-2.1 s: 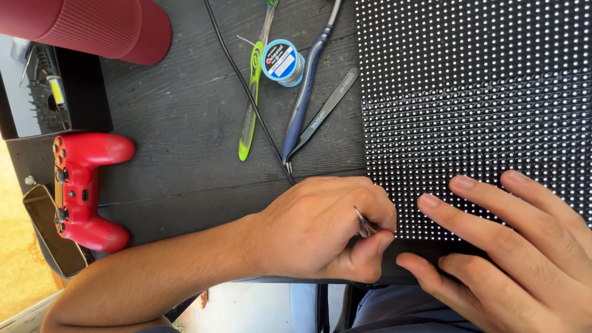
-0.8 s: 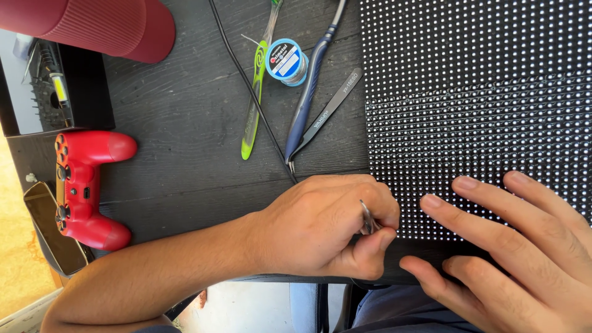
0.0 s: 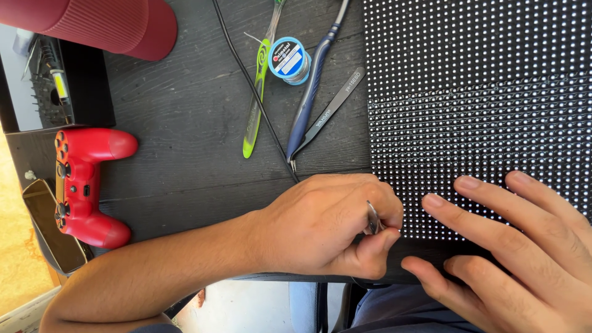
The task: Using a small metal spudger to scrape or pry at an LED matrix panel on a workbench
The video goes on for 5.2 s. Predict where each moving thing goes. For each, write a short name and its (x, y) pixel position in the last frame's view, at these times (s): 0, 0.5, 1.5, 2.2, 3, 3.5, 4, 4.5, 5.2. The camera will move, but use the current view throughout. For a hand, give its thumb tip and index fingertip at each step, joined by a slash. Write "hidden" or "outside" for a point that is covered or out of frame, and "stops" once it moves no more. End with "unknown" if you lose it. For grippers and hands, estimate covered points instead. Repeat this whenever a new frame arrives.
small metal spudger tool: (373, 218) (374, 218) (375, 220) (338, 294) (390, 224) (389, 222) (385, 219) (386, 220) (385, 216)
left hand: (392, 227)/(384, 227) (390, 227)/(381, 228) (393, 231)/(387, 230) (396, 288)/(406, 278) (416, 238)/(400, 236) (415, 236)/(400, 235) (410, 237)/(400, 232) (408, 237)/(396, 233) (407, 236)/(389, 231)
right hand: (405, 254)/(459, 273) (405, 254)/(459, 273) (406, 254)/(460, 274) (421, 274)/(424, 269) (420, 258)/(485, 286) (415, 259)/(481, 282) (414, 259)/(477, 283) stops

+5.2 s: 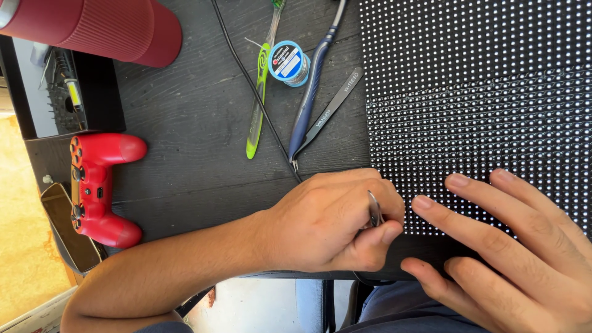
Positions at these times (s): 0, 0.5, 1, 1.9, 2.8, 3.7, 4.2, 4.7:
small metal spudger tool: (375, 210) (377, 213) (376, 213) (376, 214) (329, 287) (373, 209) (378, 213) (378, 217)
left hand: (395, 229)/(380, 225) (396, 228)/(385, 227) (394, 227)/(384, 227) (394, 228)/(385, 226) (394, 297)/(396, 280) (403, 223)/(417, 196) (406, 224)/(417, 203) (409, 226)/(424, 204)
right hand: (405, 256)/(468, 276) (407, 257)/(468, 276) (406, 257)/(465, 275) (403, 259)/(443, 262) (430, 278)/(430, 275) (408, 256)/(441, 249) (409, 255)/(437, 243) unknown

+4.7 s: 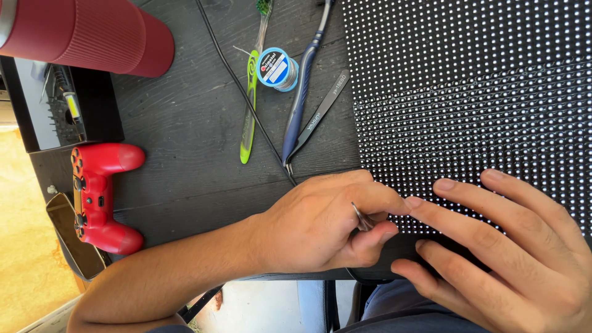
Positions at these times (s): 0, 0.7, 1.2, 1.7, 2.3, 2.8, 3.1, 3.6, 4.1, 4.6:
left hand: (391, 227)/(403, 205) (390, 227)/(402, 205) (390, 225)/(398, 205) (389, 225)/(398, 206) (386, 225)/(396, 204) (385, 225)/(391, 207) stops

